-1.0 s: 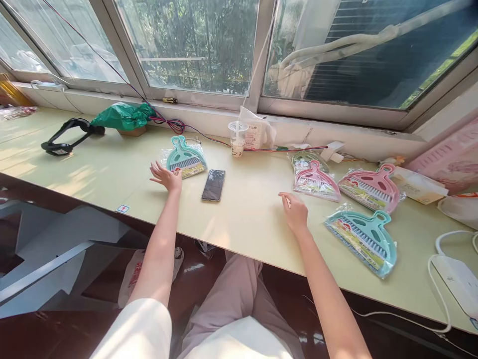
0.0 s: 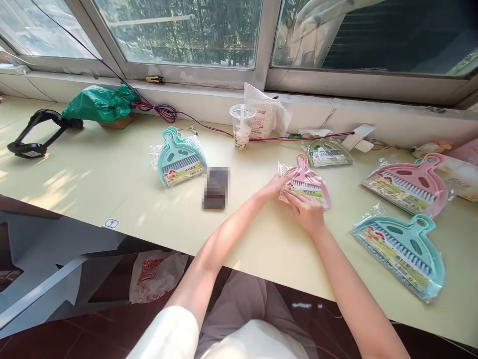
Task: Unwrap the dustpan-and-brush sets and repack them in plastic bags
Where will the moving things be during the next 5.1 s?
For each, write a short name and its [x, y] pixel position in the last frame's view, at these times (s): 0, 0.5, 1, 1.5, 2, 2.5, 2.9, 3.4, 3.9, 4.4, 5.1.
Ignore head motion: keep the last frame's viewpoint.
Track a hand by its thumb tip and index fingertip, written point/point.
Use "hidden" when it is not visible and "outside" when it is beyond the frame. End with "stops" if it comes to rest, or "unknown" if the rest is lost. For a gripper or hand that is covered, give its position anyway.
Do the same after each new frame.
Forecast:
pink dustpan: [305, 183] [295, 167] [301, 170] [297, 179] [340, 168] [306, 176] [308, 176] [312, 193] [316, 195] [284, 192] [276, 196]
pink hand brush: [305, 182] [295, 165] [301, 168] [297, 176] [342, 165] [306, 174] [310, 180] [312, 197] [318, 196] [345, 195] [317, 201]
clear plastic bag: [303, 186] [296, 172] [303, 177] [295, 177] [272, 173] [266, 171] stops
colorful paper label: [306, 193] [297, 179] [301, 188] [302, 191] [339, 185] [310, 192] [317, 192] [322, 208] [327, 226] stops
right hand: [293, 199]/[285, 193] [308, 187]/[302, 189] [314, 189]/[316, 184] [315, 192]/[317, 187] [345, 189]/[349, 192] [319, 192]/[323, 186] [318, 192]/[318, 182] [314, 191]/[319, 195] [320, 194]/[325, 196] [355, 184]/[355, 188] [330, 191]/[332, 191]

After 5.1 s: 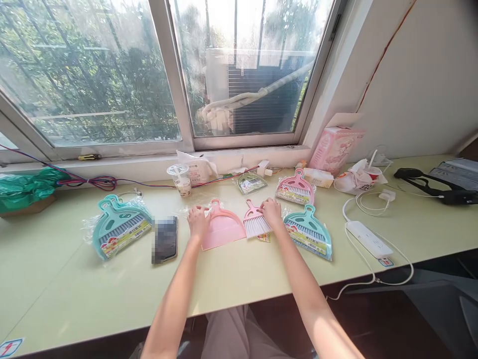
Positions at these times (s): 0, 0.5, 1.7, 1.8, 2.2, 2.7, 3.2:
pink dustpan: [222, 228] [219, 234] [238, 227] [236, 228] [236, 225] [228, 212] [239, 214]
pink hand brush: [255, 220] [251, 207] [237, 223] [236, 225] [236, 223] [227, 211] [237, 212]
colorful paper label: [264, 237] [264, 237] [264, 237] [264, 237] [264, 237] [263, 239] [242, 227]
left hand: [211, 212]/[208, 210] [209, 215]/[208, 215] [232, 214]/[233, 213] [232, 214]/[233, 217] [231, 216]/[233, 210] [224, 212]/[220, 206] [239, 220]/[233, 211]
right hand: [260, 210]/[261, 209] [256, 201]/[257, 199] [238, 213]/[237, 209] [237, 213]/[237, 210] [248, 205]/[244, 204] [256, 228]/[262, 225] [241, 214]/[245, 217]

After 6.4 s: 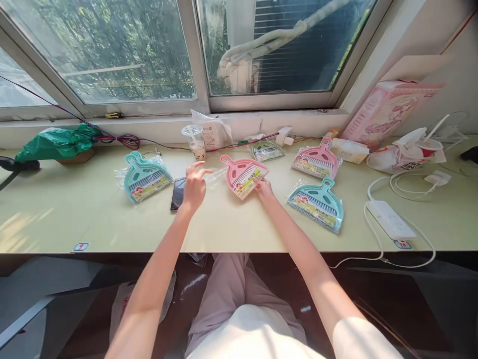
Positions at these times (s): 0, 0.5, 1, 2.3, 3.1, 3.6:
pink dustpan: [244, 176] [247, 182] [240, 186] [243, 170] [246, 169] [237, 171]
pink hand brush: [243, 175] [244, 181] [238, 185] [242, 168] [245, 167] [236, 169]
clear plastic bag: [214, 177] [209, 169] [215, 174] [229, 162] [244, 171] [236, 175]
left hand: [206, 176]/[212, 171] [214, 181]/[214, 178] [214, 176]/[217, 175] [218, 172]/[200, 163] [243, 184]/[243, 176] [234, 182]/[236, 175]
right hand: [251, 178]/[254, 175] [255, 183]/[257, 178] [249, 183]/[249, 179] [251, 176]/[253, 174] [254, 175]/[255, 172] [245, 183]/[244, 179]

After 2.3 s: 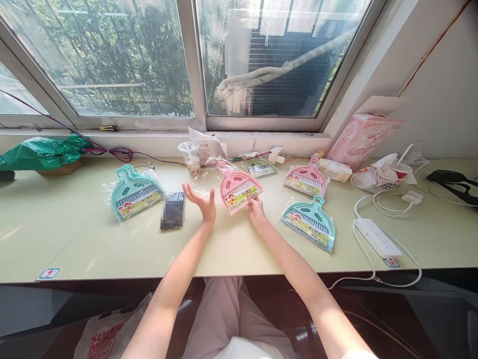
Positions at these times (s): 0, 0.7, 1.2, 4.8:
pink dustpan: [239, 187] [242, 187] [234, 189] [142, 194]
pink hand brush: [238, 185] [241, 185] [233, 187] [141, 191]
clear plastic bag: [226, 179] [240, 189] [232, 193] [140, 195]
colorful paper label: [242, 197] [245, 197] [236, 200] [145, 204]
left hand: [215, 189]/[197, 180] [239, 202]/[239, 193] [230, 200]/[232, 193] [145, 213]/[136, 202]
right hand: [247, 194]/[248, 192] [250, 193]/[251, 190] [241, 201]/[239, 197] unknown

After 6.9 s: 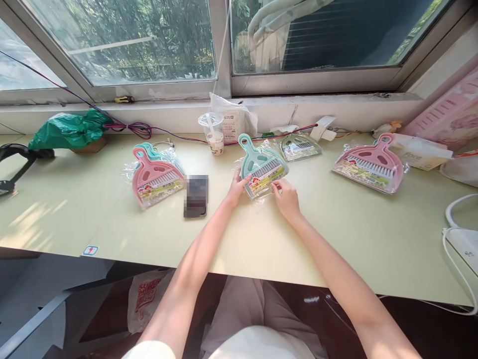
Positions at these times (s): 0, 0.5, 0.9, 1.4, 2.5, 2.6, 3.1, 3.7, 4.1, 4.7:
teal dustpan: [262, 169] [263, 167] [266, 173] [313, 193] [277, 197] [277, 198] [292, 218] [264, 200] [265, 204] [266, 210]
teal hand brush: [261, 167] [262, 165] [264, 171] [310, 191] [274, 200] [273, 201] [288, 219] [293, 232] [332, 225] [330, 215]
clear plastic bag: [262, 174] [263, 171] [264, 175] [245, 172] [240, 171] stops
colorful paper label: [266, 179] [269, 180] [272, 183] [324, 204] [349, 218] stops
left hand: [252, 175]/[248, 165] [253, 178]/[248, 164] [246, 171]/[252, 169] [231, 167]/[218, 164] [268, 191]/[268, 180] [266, 191]/[268, 180] [269, 210]/[277, 199] [247, 200]/[249, 187] [246, 196]/[252, 195] [254, 198]/[252, 198]
right hand: [272, 186]/[268, 188] [278, 182]/[277, 177] [276, 184]/[279, 177] [331, 207]/[330, 198] [279, 190]/[282, 185] [272, 191]/[274, 187] [284, 213]/[285, 210] [292, 223]/[295, 221] [332, 212]/[341, 214] [344, 206]/[344, 204]

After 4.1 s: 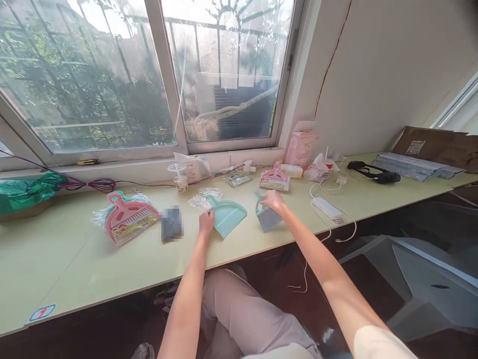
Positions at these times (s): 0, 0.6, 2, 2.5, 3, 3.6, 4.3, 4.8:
teal dustpan: [227, 215] [230, 219] [238, 212] [241, 197] [236, 196] [234, 192] [236, 191] [231, 190]
teal hand brush: [267, 213] [269, 212] [238, 210] [240, 196] [235, 196] [233, 192] [235, 190] [230, 189]
colorful paper label: [272, 206] [272, 206] [272, 206] [276, 215] [264, 203] [250, 189] [242, 198] [234, 195]
left hand: [213, 211]/[216, 210] [218, 211]/[217, 213] [232, 201]/[232, 202] [233, 196]/[232, 199] [231, 197]/[226, 194] [227, 192]/[226, 191] [238, 198]/[229, 193] [232, 197]/[224, 192]
right hand: [261, 203]/[266, 203] [270, 203]/[270, 202] [238, 197]/[237, 199] [279, 221]/[278, 215] unknown

